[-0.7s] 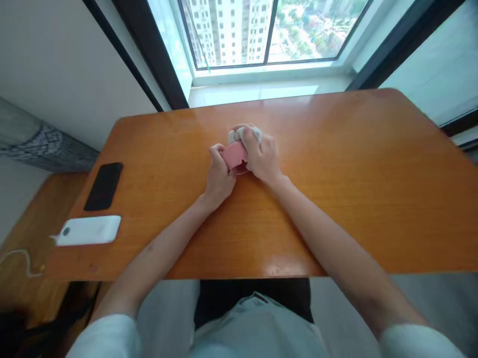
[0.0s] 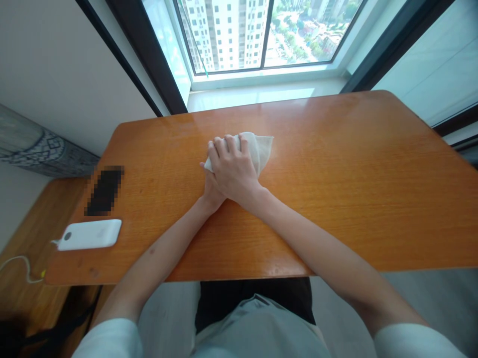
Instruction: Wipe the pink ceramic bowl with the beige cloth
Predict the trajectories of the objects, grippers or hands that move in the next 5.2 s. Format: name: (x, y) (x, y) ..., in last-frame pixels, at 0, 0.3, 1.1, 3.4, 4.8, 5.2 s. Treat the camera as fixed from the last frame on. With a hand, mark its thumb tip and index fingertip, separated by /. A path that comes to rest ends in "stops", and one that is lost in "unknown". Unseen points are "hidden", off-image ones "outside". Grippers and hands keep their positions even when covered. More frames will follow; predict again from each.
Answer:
pink ceramic bowl: (225, 159) (222, 158) (232, 171) hidden (235, 160) hidden
beige cloth: (253, 151) (246, 148) (259, 152) (257, 150) (243, 143) (253, 148)
right hand: (204, 163)/(207, 146) (218, 143)/(217, 142) (226, 149)/(232, 155) (217, 148)/(219, 148) (238, 141)/(229, 144) (209, 153)/(212, 147)

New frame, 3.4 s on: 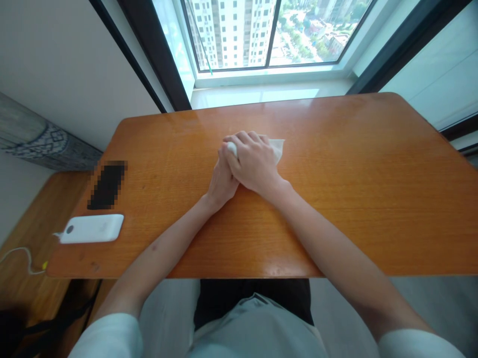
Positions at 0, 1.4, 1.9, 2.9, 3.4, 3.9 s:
beige cloth: (263, 149) (249, 141) (259, 147) stops
right hand: (223, 145)/(224, 146) (244, 139)/(235, 141) (215, 150)/(217, 145) (225, 145)/(229, 148) (261, 133)/(241, 141) (217, 152)/(217, 149)

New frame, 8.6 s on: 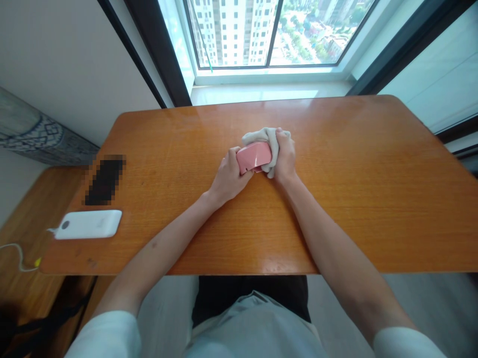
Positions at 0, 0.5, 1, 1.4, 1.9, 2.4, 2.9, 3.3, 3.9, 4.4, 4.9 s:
pink ceramic bowl: (254, 156) (252, 163) (248, 164) (244, 166) (253, 161) (256, 161) (252, 160) stops
beige cloth: (260, 140) (258, 137) (260, 150) (253, 148) (272, 149) (303, 137) (262, 147) (265, 143) (268, 148) (269, 147) (266, 151)
left hand: (252, 168)/(243, 152) (254, 174)/(246, 147) (255, 169)/(242, 143) (251, 169)/(239, 137) (248, 169)/(243, 153) (248, 171)/(242, 155) (249, 171)/(247, 156) (247, 169)/(240, 152) (244, 168)/(242, 158) (247, 169)/(240, 154) (247, 169)/(245, 157)

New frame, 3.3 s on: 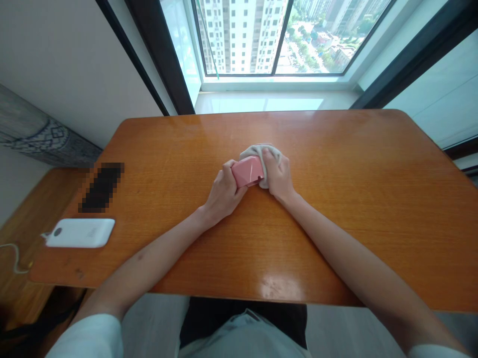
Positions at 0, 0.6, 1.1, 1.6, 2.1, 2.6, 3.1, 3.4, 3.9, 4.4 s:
right hand: (262, 150)/(248, 156) (228, 187)/(220, 166) (273, 146)/(249, 158) (224, 193)/(214, 167) (277, 145)/(252, 153) (218, 197)/(206, 176) unknown

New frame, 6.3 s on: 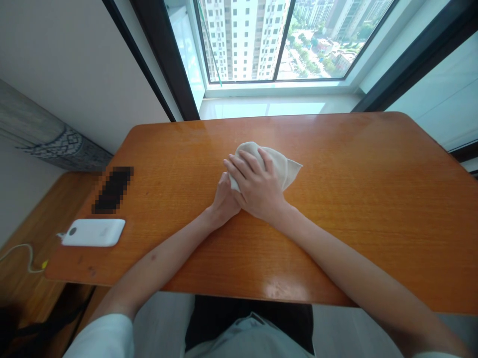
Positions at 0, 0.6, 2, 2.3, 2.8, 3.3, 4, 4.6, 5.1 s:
pink ceramic bowl: hidden (242, 174) hidden (246, 176) (252, 173) hidden hidden (254, 171) (254, 171)
beige cloth: (269, 164) (266, 159) (276, 163) (258, 162) (268, 164) (272, 163) (274, 164) (272, 168) (265, 168)
right hand: (231, 182)/(222, 161) (244, 169)/(237, 155) (242, 170)/(242, 168) (251, 155)/(246, 165) (268, 148)/(256, 160) (243, 165)/(237, 159) (234, 182)/(228, 163) (280, 144)/(257, 154) (226, 189)/(216, 171)

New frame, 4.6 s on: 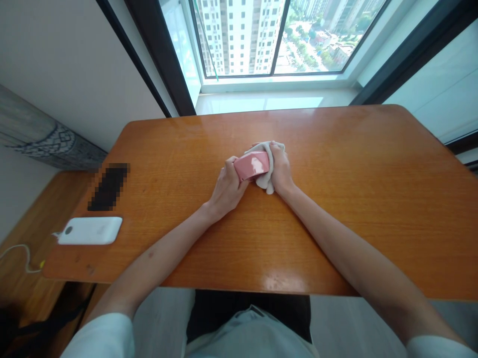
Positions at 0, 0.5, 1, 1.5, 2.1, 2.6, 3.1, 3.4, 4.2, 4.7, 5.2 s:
pink ceramic bowl: (252, 166) (252, 166) (252, 166) (243, 171) (253, 167) (253, 167) (253, 167) (253, 167) (251, 166) (240, 169) (244, 169)
beige cloth: (270, 163) (262, 162) (270, 163) (278, 165) (272, 164) (270, 161) (273, 164) (271, 157) (269, 160) (252, 158) (258, 157)
left hand: (247, 177)/(240, 163) (253, 171)/(248, 158) (245, 178)/(241, 163) (256, 179)/(244, 155) (246, 177)/(240, 163) (248, 176)/(247, 167) (246, 177)/(242, 164) (246, 175)/(244, 163) (251, 177)/(244, 162) (244, 175)/(243, 162) (242, 172)/(241, 164)
right hand: (278, 138)/(254, 149) (223, 185)/(213, 167) (282, 140)/(255, 150) (243, 159)/(246, 161) (278, 136)/(260, 154) (229, 176)/(223, 163) (284, 140)/(256, 149) (235, 173)/(229, 158) (271, 138)/(254, 152) (241, 157)/(241, 166) (248, 155)/(242, 159)

